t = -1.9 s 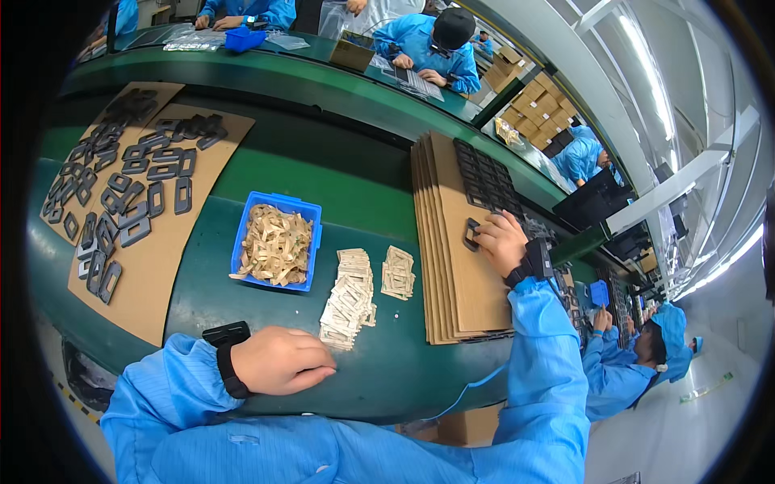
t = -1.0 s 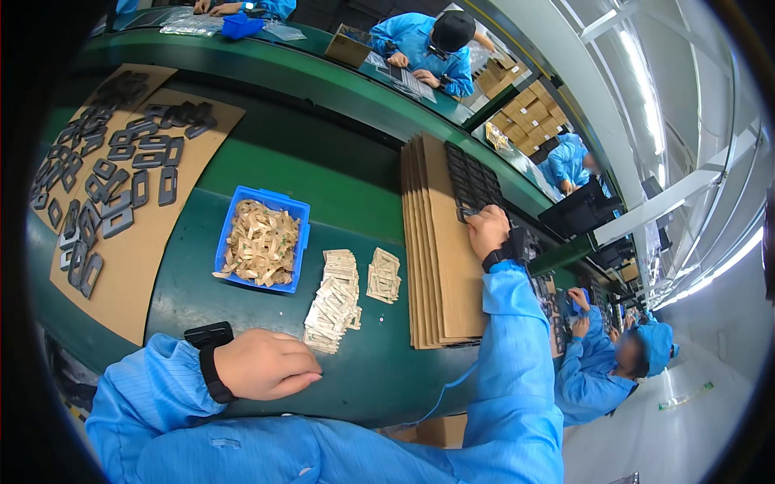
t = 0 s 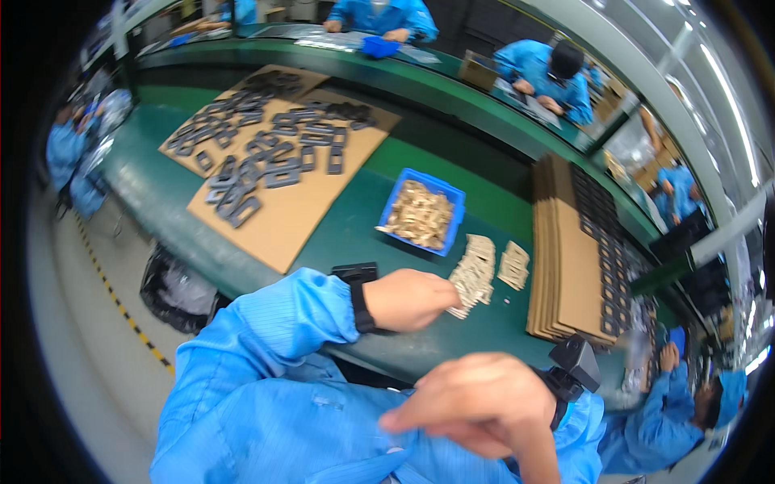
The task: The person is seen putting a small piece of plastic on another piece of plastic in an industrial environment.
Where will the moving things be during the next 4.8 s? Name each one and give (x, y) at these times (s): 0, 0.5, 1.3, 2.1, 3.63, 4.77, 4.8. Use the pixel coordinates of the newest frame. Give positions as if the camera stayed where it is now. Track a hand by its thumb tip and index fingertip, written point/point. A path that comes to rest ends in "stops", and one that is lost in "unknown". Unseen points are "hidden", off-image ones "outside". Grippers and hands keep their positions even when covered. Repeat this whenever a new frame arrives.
blue plastic bin: (421, 213) (421, 213) (423, 208) (399, 219) (216, 331) (196, 254) (198, 256)
bunch of brown paper scraps: (419, 215) (419, 215) (422, 211) (399, 218) (213, 334) (190, 251) (192, 252)
left hand: (442, 313)/(454, 307) (336, 316)/(337, 301) (397, 257)/(404, 244) (345, 232)/(353, 223) (209, 376)/(206, 362) (193, 266)/(192, 262) (194, 265)/(194, 262)
right hand: (432, 436)/(395, 415) (507, 257)/(518, 239) (493, 256)/(494, 249) (493, 259)/(494, 254) (508, 258)/(507, 251) (429, 278)/(422, 272) (427, 279)/(420, 273)

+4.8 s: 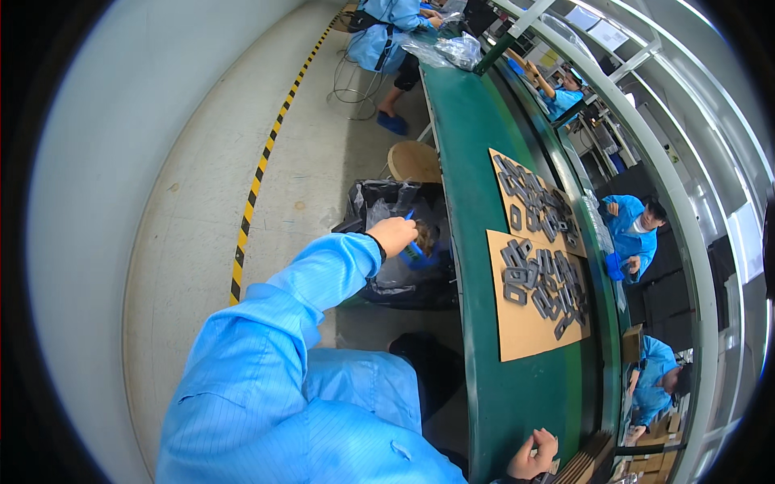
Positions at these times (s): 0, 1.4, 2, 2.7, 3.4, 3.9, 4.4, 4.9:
blue plastic bin: (419, 240) (396, 228) (479, 342) (534, 415) (545, 400) stops
bunch of brown paper scraps: (425, 236) hidden (402, 261) stops
left hand: (409, 239)/(411, 237) (373, 215)/(373, 223) (429, 352)/(439, 350) (468, 422)/(485, 414) (406, 215)/(406, 215) (404, 253)/(402, 252) (394, 244)/(391, 240) (378, 189)/(368, 191)
right hand: (536, 438)/(540, 432) (514, 440)/(517, 437) (512, 447)/(521, 441) (519, 446)/(529, 442) (466, 411)/(469, 402) (466, 372)/(467, 367) (470, 370)/(469, 367) (465, 374)/(469, 360)

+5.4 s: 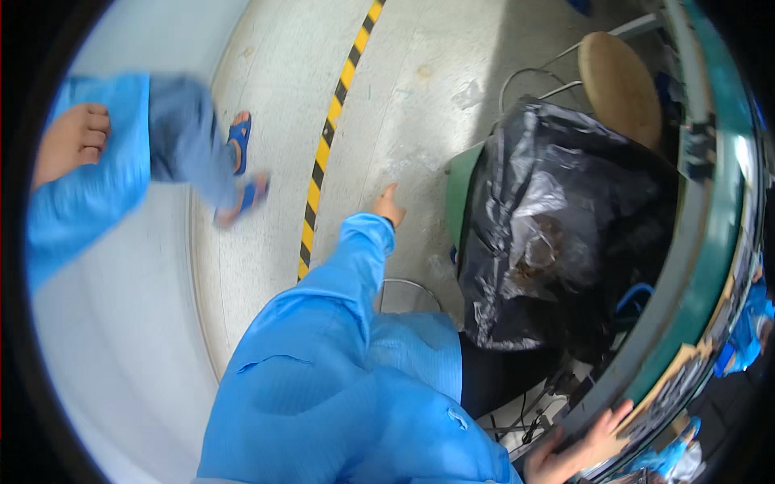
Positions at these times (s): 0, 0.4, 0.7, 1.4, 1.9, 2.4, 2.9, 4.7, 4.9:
clear plastic film: (418, 163) (418, 163) (418, 163) (384, 258) hidden hidden hidden (399, 264) (405, 268)
left hand: (402, 209)/(393, 183) (402, 180)/(418, 154) (399, 169)/(420, 154) (374, 265)/(369, 261) (331, 293)/(326, 292) (348, 297)/(345, 293) (344, 293)/(339, 290) (370, 259)/(370, 255) (378, 253)/(378, 251)
right hand: (585, 420)/(615, 401) (593, 412)/(626, 388) (595, 417)/(632, 389) (593, 439)/(640, 402) (594, 417)/(624, 377) (585, 389)/(621, 366) (591, 409)/(621, 376) (589, 378)/(623, 347) (589, 400)/(619, 366)

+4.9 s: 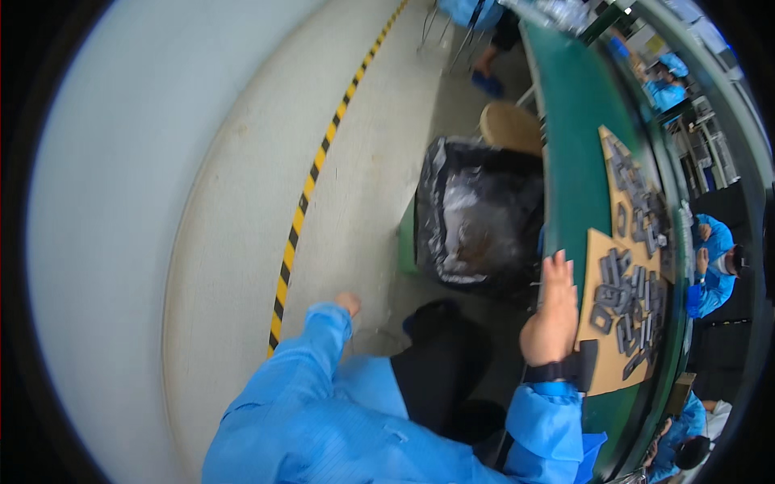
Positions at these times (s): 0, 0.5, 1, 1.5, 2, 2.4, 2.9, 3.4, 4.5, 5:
clear plastic film: (369, 317) (385, 292) (375, 298) (375, 272) (346, 270) (469, 142) hidden hidden (533, 240) (522, 245)
left hand: (344, 306)/(344, 306) (382, 320)/(380, 318) (380, 320)/(378, 319) (370, 287)/(361, 274) (337, 277)/(337, 276) (417, 163)/(426, 156) (513, 221)/(516, 218) (481, 194)/(488, 191) (482, 206)/(484, 196) (476, 210)/(482, 201)
right hand: (547, 309)/(546, 257) (551, 311)/(570, 273) (558, 309)/(577, 272) (559, 308)/(581, 272) (555, 311)/(564, 273) (544, 322)/(548, 265) (538, 311)/(543, 262) (533, 308)/(543, 260) (516, 300)/(541, 255) (516, 302)/(542, 257)

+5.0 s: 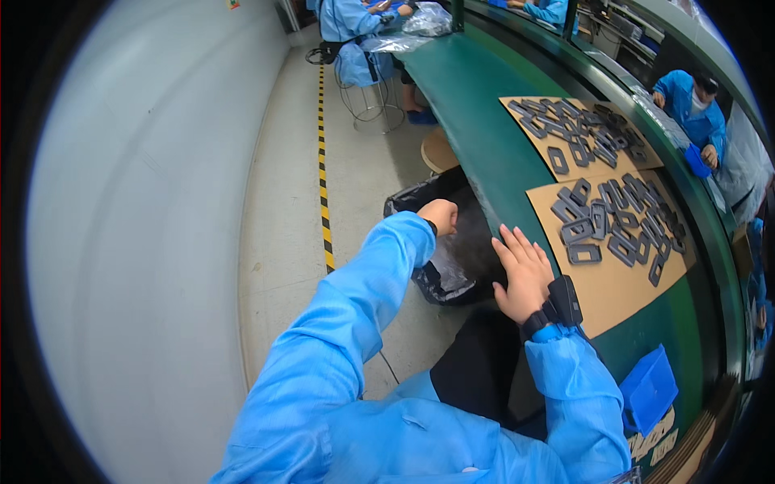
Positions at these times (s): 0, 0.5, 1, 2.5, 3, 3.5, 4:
left hand: (452, 233)/(452, 223) (452, 228)/(455, 218) (452, 229)/(452, 221) (433, 244)/(443, 241) (437, 198)/(436, 186) (480, 206)/(468, 201) (648, 436)/(669, 432)

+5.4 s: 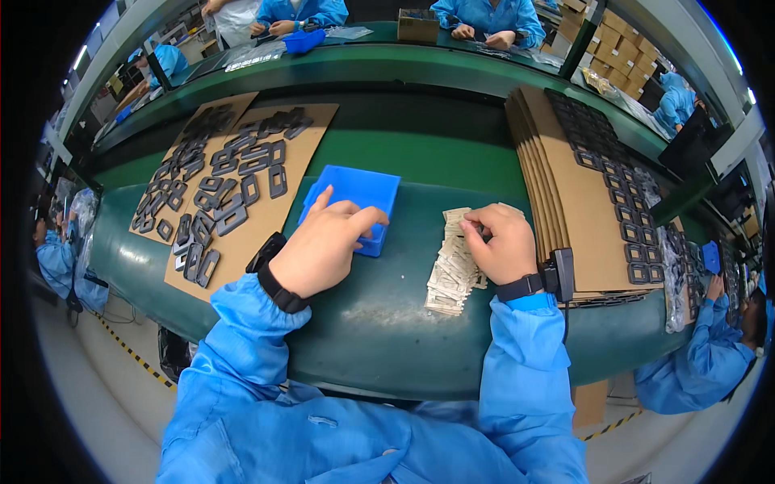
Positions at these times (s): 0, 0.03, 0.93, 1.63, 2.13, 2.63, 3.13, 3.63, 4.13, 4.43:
blue plastic bin: (352, 209) (355, 208) (391, 199) (397, 199) (387, 202) stops
tan adhesive frame cutouts: hidden hidden hidden hidden (473, 238) (461, 230) (415, 248) (414, 240) (422, 266) (423, 267)
left hand: (348, 243)/(380, 223) (346, 241)/(378, 223) (349, 211)/(364, 205) (395, 252)/(389, 246) (404, 245)/(406, 242) (405, 256)/(411, 245) (406, 255)/(411, 233) (391, 239)/(393, 217) (416, 260)/(423, 248) (413, 263)/(416, 252)
right hand: (470, 222)/(475, 219) (465, 225)/(470, 221) (478, 247)/(480, 236) (493, 224)/(496, 222) (474, 232)/(489, 232) (470, 217)/(465, 226) (422, 253)/(418, 235) (430, 262)/(427, 237) (431, 256)/(425, 243) (433, 253)/(426, 254)

